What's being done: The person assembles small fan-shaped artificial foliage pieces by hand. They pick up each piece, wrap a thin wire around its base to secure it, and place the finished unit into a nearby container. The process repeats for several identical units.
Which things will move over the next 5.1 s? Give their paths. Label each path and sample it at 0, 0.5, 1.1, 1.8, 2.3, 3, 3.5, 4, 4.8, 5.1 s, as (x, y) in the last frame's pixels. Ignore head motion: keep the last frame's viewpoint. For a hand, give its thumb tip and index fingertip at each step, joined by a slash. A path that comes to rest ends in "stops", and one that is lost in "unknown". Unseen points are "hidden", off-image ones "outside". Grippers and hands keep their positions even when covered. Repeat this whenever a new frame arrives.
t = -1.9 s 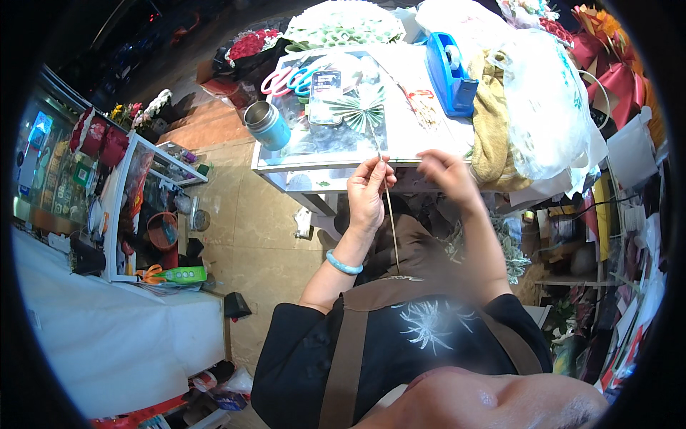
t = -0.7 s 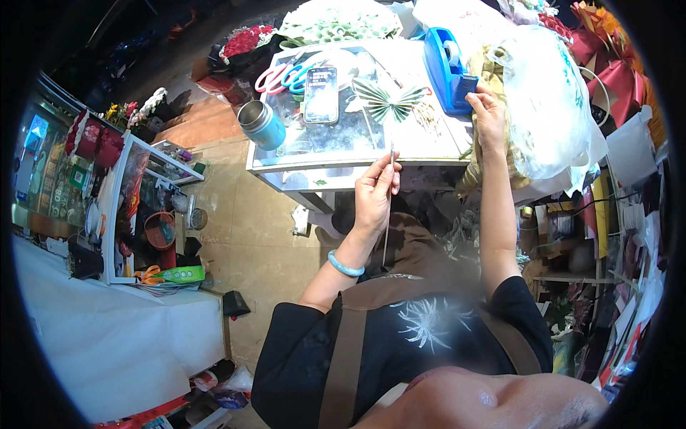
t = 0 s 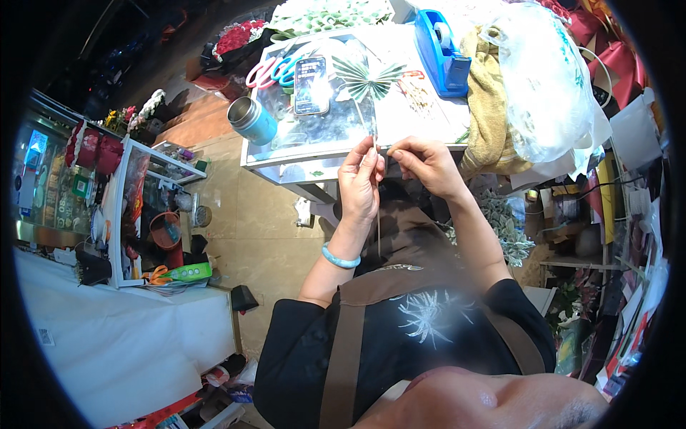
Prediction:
green pleated paper fan on a thin stick: (370, 82) (378, 87) (392, 91) (434, 96) (436, 93) (437, 86) (459, 93) (441, 86) (456, 99) (456, 97)
small strip of clear tape: (385, 151) (385, 146) (389, 146) (413, 152) hidden hidden hidden (426, 147) (435, 147) hidden
left hand: (372, 152)/(373, 138) (374, 152)/(381, 144) (376, 151)/(378, 148) (404, 164)/(415, 167) (410, 165)/(415, 165) (410, 166)/(415, 166) (417, 168)/(426, 172) (414, 172)/(427, 187) (421, 178)/(434, 190) (421, 177)/(433, 189)
right hand: (397, 154)/(393, 157) (389, 151)/(391, 155) (393, 156)/(388, 150) (415, 157)/(414, 156) (416, 153)/(415, 152) (421, 146)/(419, 146) (427, 149)/(427, 150) (427, 153)/(424, 151) (425, 162)/(435, 163) (427, 156)/(428, 154)

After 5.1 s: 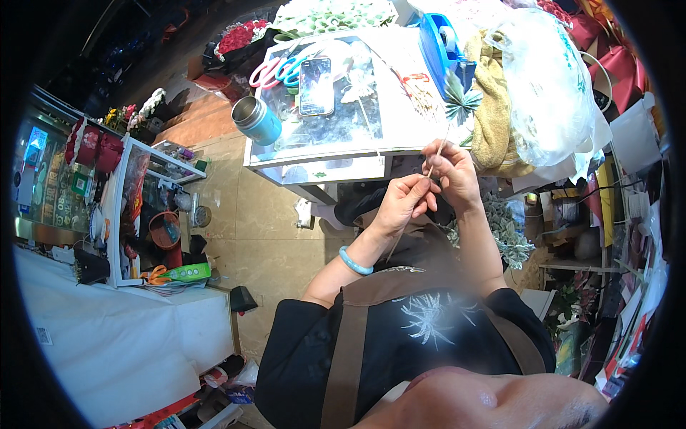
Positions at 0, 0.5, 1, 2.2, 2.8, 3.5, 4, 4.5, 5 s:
green pleated paper fan on a thin stick: (461, 101) (438, 110) (429, 111) (440, 116) (572, 260) (523, 258) (516, 254) hidden hidden
left hand: (425, 180)/(437, 191) (418, 167)/(427, 172) (415, 165)/(423, 171) (414, 184)/(423, 179) (388, 193)/(397, 189) (395, 205)/(404, 199) (394, 210)/(404, 204) (401, 220)/(410, 216) (372, 231)/(380, 226)
right hand: (432, 158)/(433, 157) (426, 157)/(420, 156) (420, 157)/(416, 158) (429, 163)/(425, 163) (549, 259)/(550, 259) (509, 261)/(507, 263) (463, 271)/(463, 272) (470, 174)/(473, 170) (384, 78)/(382, 71)

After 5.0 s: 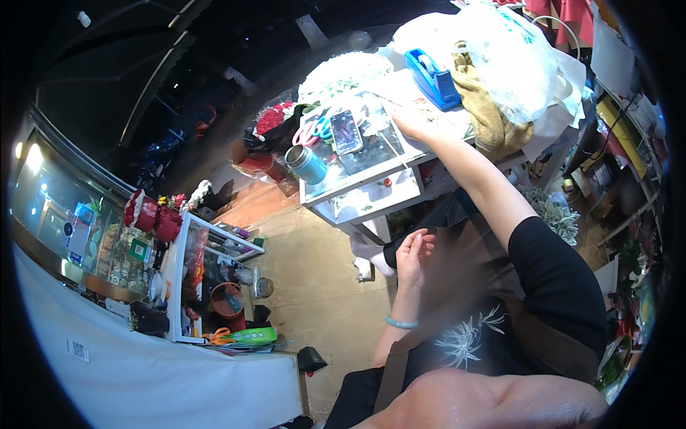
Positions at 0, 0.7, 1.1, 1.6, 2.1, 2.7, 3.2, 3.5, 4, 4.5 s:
green pleated paper fan with wire stem: hidden (380, 185) (385, 182) (396, 180) (403, 178) (396, 181) (398, 183) (401, 184) (424, 182) (426, 181)
left hand: (419, 234)/(425, 230) (372, 203)/(381, 195) (379, 189)/(384, 187) (389, 187)/(390, 183) (391, 186)/(395, 183) (396, 191)/(402, 190) (396, 194)/(402, 197) (397, 195)/(402, 194) (417, 196)/(423, 196) (419, 196)/(423, 195)
right hand: (393, 113)/(391, 109) (396, 204)/(390, 206) (402, 215)/(399, 219) (414, 189)/(412, 183) (415, 185)/(412, 184) (406, 188)/(403, 194) (409, 198)/(406, 204) (420, 194)/(409, 175) (438, 177)/(415, 145) (428, 175)/(419, 148)

